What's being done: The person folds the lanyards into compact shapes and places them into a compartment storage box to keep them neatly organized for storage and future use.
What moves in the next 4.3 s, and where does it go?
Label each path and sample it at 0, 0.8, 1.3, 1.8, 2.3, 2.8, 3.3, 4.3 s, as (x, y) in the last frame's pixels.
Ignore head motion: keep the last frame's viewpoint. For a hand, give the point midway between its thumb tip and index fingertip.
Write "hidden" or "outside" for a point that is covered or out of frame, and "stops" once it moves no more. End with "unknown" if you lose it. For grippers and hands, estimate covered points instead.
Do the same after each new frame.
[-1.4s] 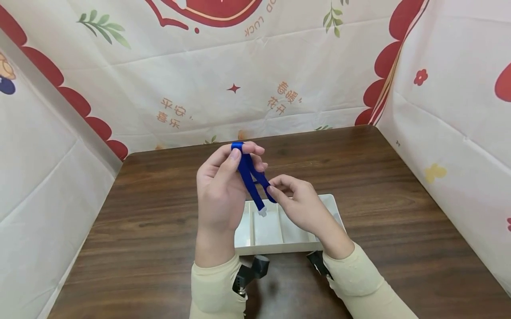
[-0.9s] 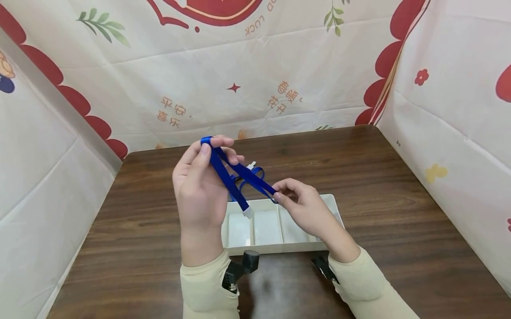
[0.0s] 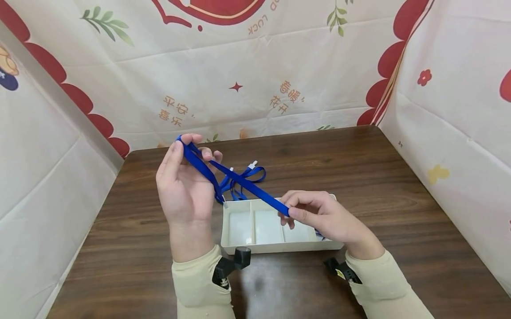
blue lanyard with white clip: (222, 170) (221, 163) (227, 164) (227, 167) (234, 170) (240, 168) (249, 164) (292, 191)
left hand: (191, 139) (206, 132) (218, 134) (216, 131) (227, 139) (246, 146) (263, 157) (296, 164)
right hand: (294, 211) (278, 198) (252, 213) (267, 208) (273, 214) (273, 210) (284, 197) (305, 177)

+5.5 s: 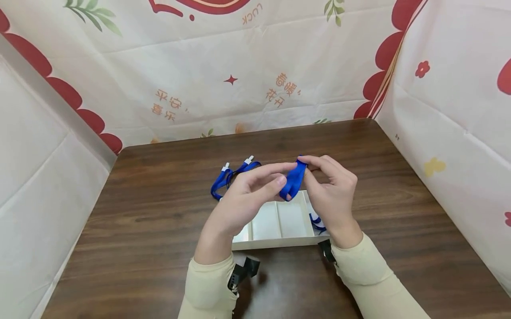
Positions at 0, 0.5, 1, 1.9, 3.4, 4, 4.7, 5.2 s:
blue lanyard with white clip: (293, 181) (285, 170) (267, 171) (265, 176) (276, 174) (283, 168) stops
left hand: (297, 173) (286, 173) (270, 157) (266, 153) (280, 168) (288, 172) (287, 176) (288, 179)
right hand: (308, 160) (297, 168) (276, 189) (274, 194) (284, 181) (290, 170) stops

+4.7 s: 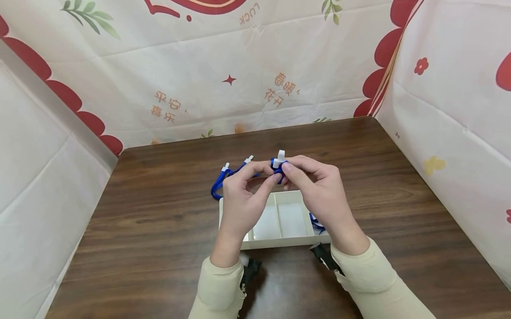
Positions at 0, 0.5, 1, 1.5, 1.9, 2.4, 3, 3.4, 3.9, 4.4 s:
blue lanyard with white clip: (279, 167) (280, 170) (279, 174) (281, 172) (278, 173) (278, 177) (280, 171) (286, 165) (292, 175) (265, 178)
left hand: (285, 176) (286, 179) (284, 178) (287, 178) (285, 177) (281, 169) (285, 173) (275, 164) (291, 178) (260, 155)
right hand: (289, 167) (289, 170) (288, 178) (287, 182) (287, 183) (288, 179) (290, 172) (300, 166) (302, 176) (282, 196)

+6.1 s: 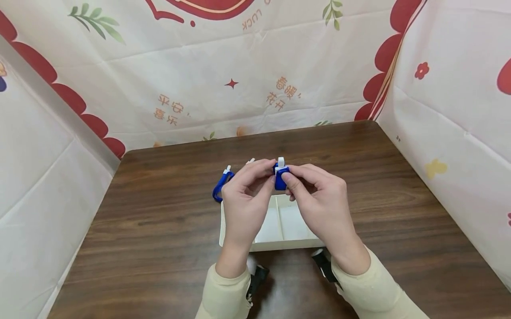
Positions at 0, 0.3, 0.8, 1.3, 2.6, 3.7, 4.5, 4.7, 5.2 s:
blue lanyard with white clip: (281, 176) (284, 174) (280, 185) (285, 195) hidden (294, 219) stops
blue lanyard with white clip: (251, 161) (251, 161) (251, 161) (251, 161) (251, 161) (249, 176) (251, 171) (249, 169) (245, 148)
left hand: (285, 169) (287, 174) (284, 178) (257, 195) (246, 222) (247, 172) (254, 163) (253, 153) (251, 130)
right hand: (290, 175) (291, 174) (288, 184) (294, 198) (305, 218) (257, 168) (254, 161) (251, 151) (254, 111)

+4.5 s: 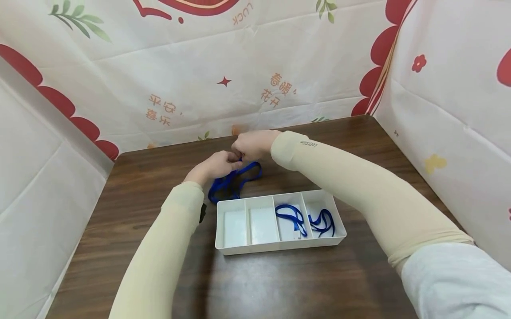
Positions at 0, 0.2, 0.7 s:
blue lanyard with white clip: (244, 174) (240, 171) (235, 151)
left hand: (249, 163) (248, 153) (245, 130)
right hand: (249, 160) (246, 151) (247, 110)

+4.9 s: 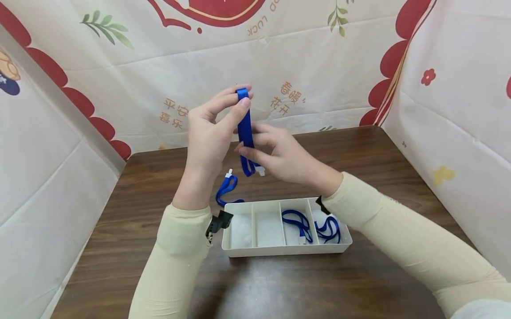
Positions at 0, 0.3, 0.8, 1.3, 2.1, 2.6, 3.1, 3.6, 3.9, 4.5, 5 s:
blue lanyard with white clip: (246, 133) (247, 139) (254, 138) (249, 133) (221, 115) (220, 116) (225, 117) (224, 115) (223, 115) (225, 113) (216, 110)
left hand: (257, 98) (252, 95) (261, 95) (255, 89) (206, 74) (207, 76) (214, 73) (213, 67) (213, 67) (221, 60) (206, 59)
right hand: (247, 151) (255, 169) (269, 136) (263, 149) (284, 171) (287, 176) (284, 173) (277, 166) (276, 168) (250, 174) (251, 173)

